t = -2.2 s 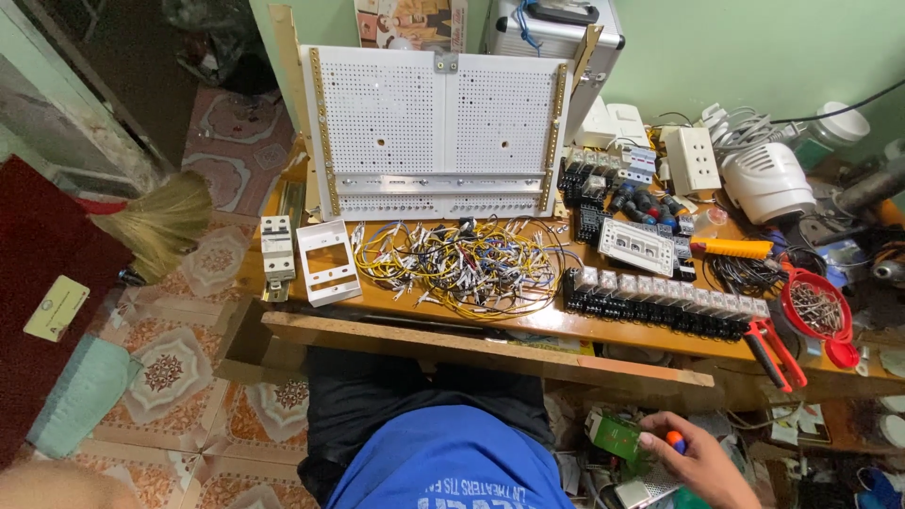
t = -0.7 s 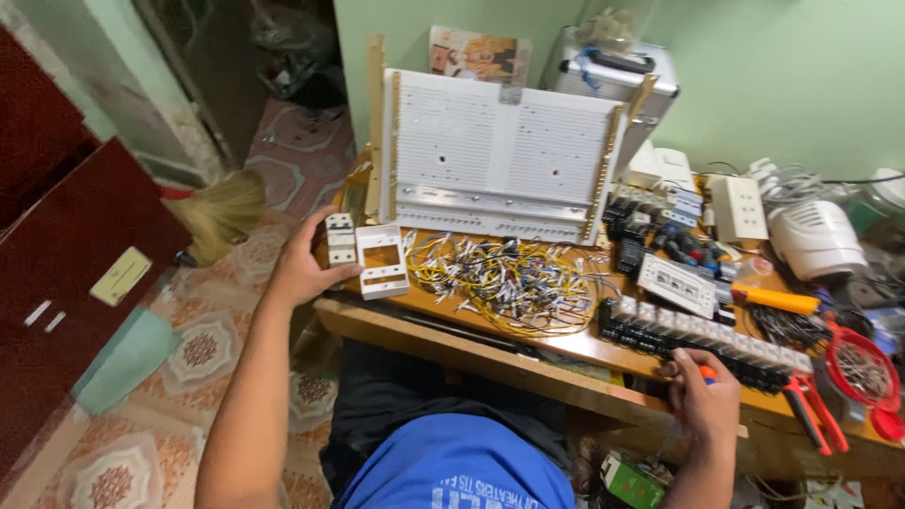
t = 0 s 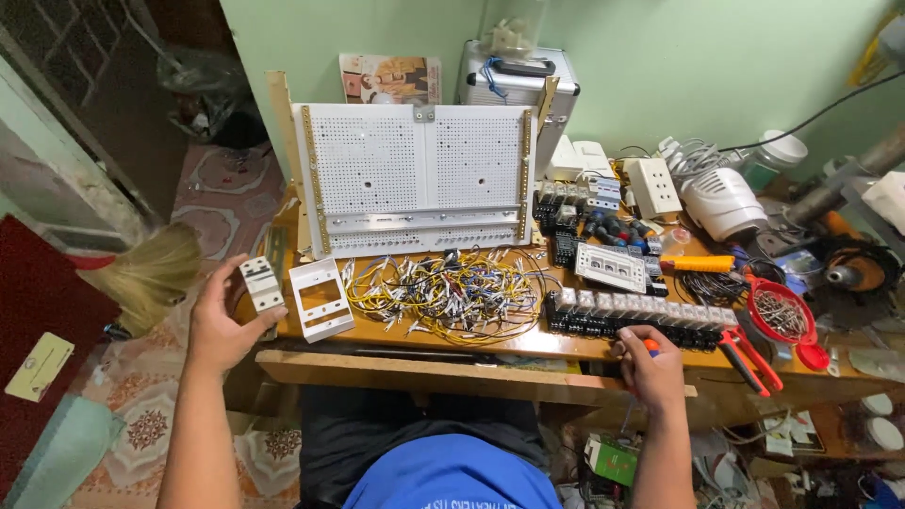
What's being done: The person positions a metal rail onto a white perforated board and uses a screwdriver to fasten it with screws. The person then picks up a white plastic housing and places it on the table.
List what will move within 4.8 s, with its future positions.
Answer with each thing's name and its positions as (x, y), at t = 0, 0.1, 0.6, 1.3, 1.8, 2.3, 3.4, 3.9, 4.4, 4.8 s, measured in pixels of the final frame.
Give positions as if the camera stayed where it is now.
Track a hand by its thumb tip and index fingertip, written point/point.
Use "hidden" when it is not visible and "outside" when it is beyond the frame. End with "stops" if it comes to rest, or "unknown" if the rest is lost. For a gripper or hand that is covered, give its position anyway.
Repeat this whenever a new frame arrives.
white two-pole circuit breaker: (262, 283) (250, 286) (260, 288) (339, 213) (338, 222) (338, 225) (341, 231) (344, 239) stops
left hand: (286, 312)/(245, 258) (274, 315)/(233, 263) (282, 315)/(248, 264) (355, 249)/(331, 179) (346, 248)/(342, 185) (343, 256)/(341, 192) (336, 263)/(340, 206) (324, 248)/(341, 200) stops

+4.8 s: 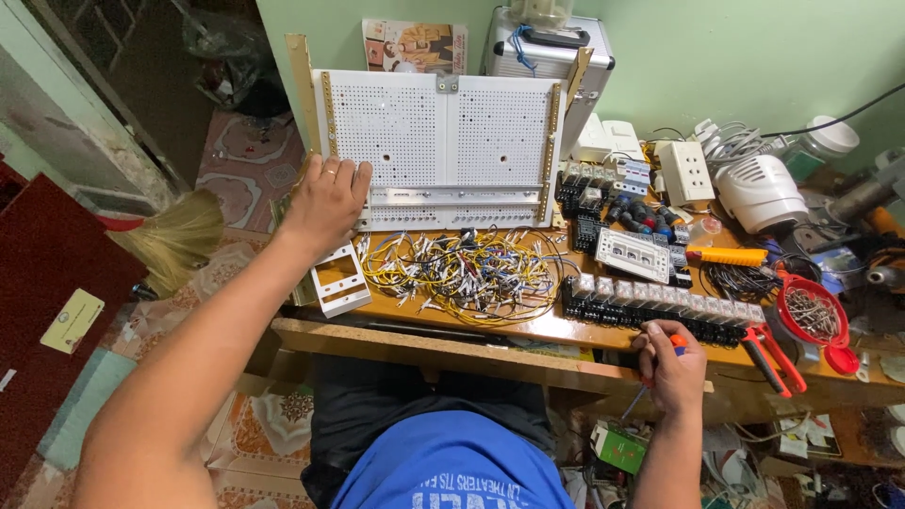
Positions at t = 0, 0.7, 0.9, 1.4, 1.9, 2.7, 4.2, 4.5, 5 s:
brass-coloured slotted metal rail: (303, 291) (303, 291) (303, 291) (303, 291) (288, 248) (220, 191) (415, 68) stops
left hand: (347, 222)/(363, 169) (353, 230)/(362, 169) (352, 230)/(361, 167) (352, 235)/(350, 162) (283, 204)/(268, 187) (204, 176)/(194, 161) (414, 54)/(403, 34) stops

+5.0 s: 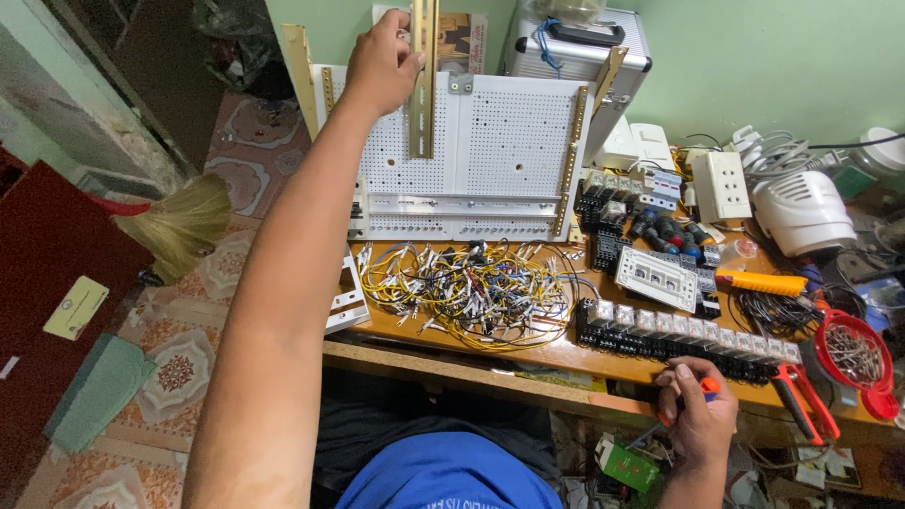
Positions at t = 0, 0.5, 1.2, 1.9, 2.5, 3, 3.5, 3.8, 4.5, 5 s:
brass-coloured slotted metal rail: (423, 73) (418, 79) (420, 81) (420, 88) (420, 86) (420, 88) (435, 89) (532, 172) (547, 223) (523, 235)
orange and blue screwdriver: (683, 407) (681, 403) (682, 406) (688, 452) (596, 275) (640, 229) (621, 232) (645, 235) (674, 264) (692, 272)
left hand: (424, 54)/(412, 26) (417, 54)/(403, 25) (419, 56)/(407, 32) (421, 53)/(407, 32) (421, 52)/(406, 28) (422, 52)/(411, 33) (438, 53)/(452, 35) (555, 211)/(542, 195) (574, 246)/(573, 243) (570, 221)/(580, 221)
right hand: (682, 367)/(673, 361) (678, 367)/(671, 364) (679, 370)/(672, 365) (723, 438)/(693, 428) (576, 303)/(596, 274) (649, 200)/(657, 213) (621, 210)/(636, 218) (672, 209)/(674, 224) (751, 257)/(724, 261) (794, 306)/(757, 280)

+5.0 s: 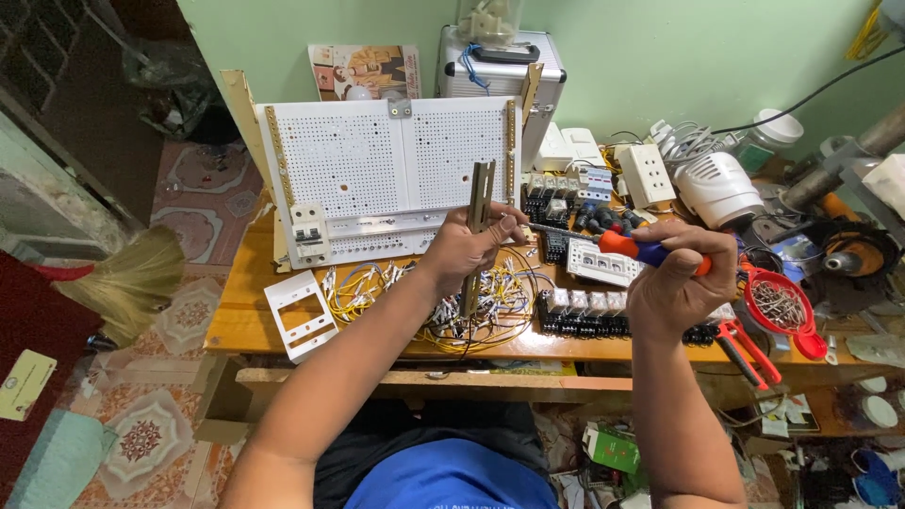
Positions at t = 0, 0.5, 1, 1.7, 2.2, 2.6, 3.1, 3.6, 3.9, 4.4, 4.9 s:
brass-coloured slotted metal rail: (477, 238) (477, 237) (476, 235) (429, 161) (365, 115) (363, 100) (365, 105) (369, 111) (368, 111) (372, 112) (372, 118)
orange and blue screwdriver: (621, 246) (608, 247) (611, 253) (700, 278) (701, 296) (692, 303) (682, 302) (676, 307) (671, 309) (661, 311) (648, 312)
left hand: (514, 218)/(524, 218) (513, 209)/(524, 208) (514, 212)/(527, 207) (433, 144)/(438, 145) (367, 79)/(353, 76) (354, 81)/(333, 51) (357, 84)/(343, 76) (363, 89)/(352, 76) (363, 90)/(351, 76) (367, 85)/(355, 84) (370, 89)/(359, 87)
right hand: (700, 259)/(673, 245) (672, 271)/(655, 254) (629, 262)/(652, 261) (732, 291)/(749, 293) (730, 304)/(744, 306) (724, 309)/(738, 309) (714, 309)/(728, 308) (709, 312)/(720, 311) (703, 313)/(713, 314) (692, 315)/(703, 313) (677, 316)/(688, 313)

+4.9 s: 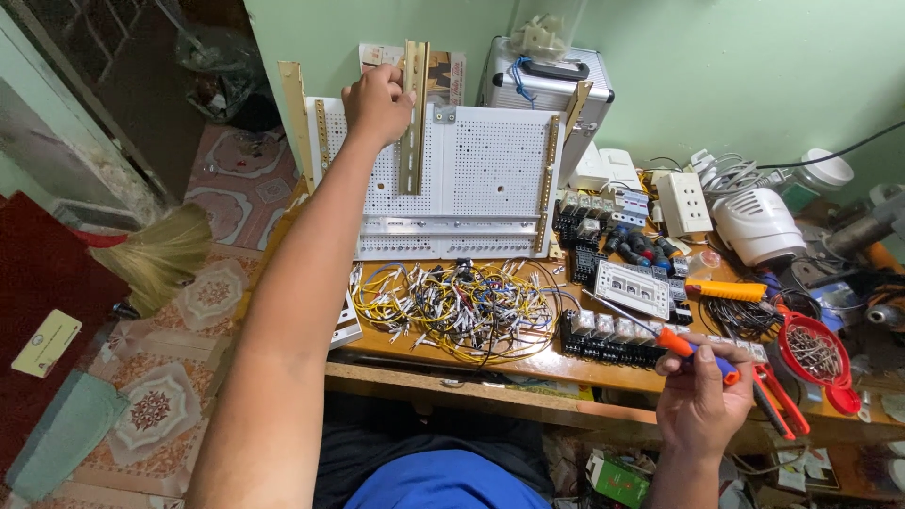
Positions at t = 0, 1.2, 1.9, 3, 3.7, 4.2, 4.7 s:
brass-coloured slotted metal rail: (413, 119) (408, 96) (408, 112) stops
orange and blue screwdriver: (676, 344) (671, 352) (665, 354) (484, 144) (440, 116) (433, 114) (420, 109)
left hand: (415, 90)/(404, 87) (414, 73)/(392, 60) (416, 86)/(396, 89) stops
right hand: (707, 350)/(718, 349) (700, 358)/(709, 356) (694, 360)/(703, 360) (486, 152)/(498, 145) (437, 119)/(447, 115) (428, 119)/(438, 117) (407, 112)/(431, 101)

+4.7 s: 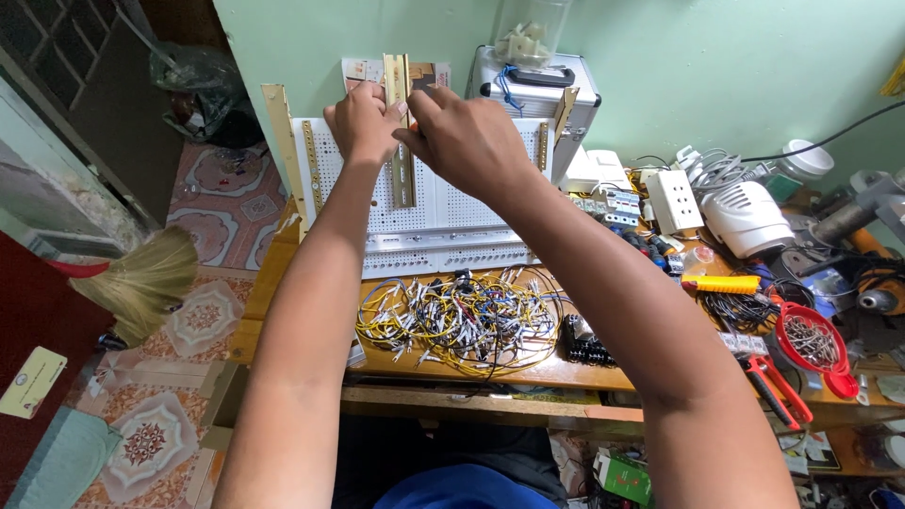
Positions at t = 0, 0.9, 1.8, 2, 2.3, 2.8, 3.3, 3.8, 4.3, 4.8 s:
left hand: (398, 103)/(389, 106) (385, 112)/(387, 105) (388, 109)/(384, 113) (381, 112)/(386, 113) stops
right hand: (403, 133)/(427, 120) (407, 126)/(412, 118) (421, 129)/(388, 111) (402, 126)/(400, 109) (407, 125)/(406, 112) (403, 128)/(393, 110) (426, 132)/(393, 114) (411, 120)/(403, 110) (396, 127)/(392, 106) (411, 127)/(388, 112)

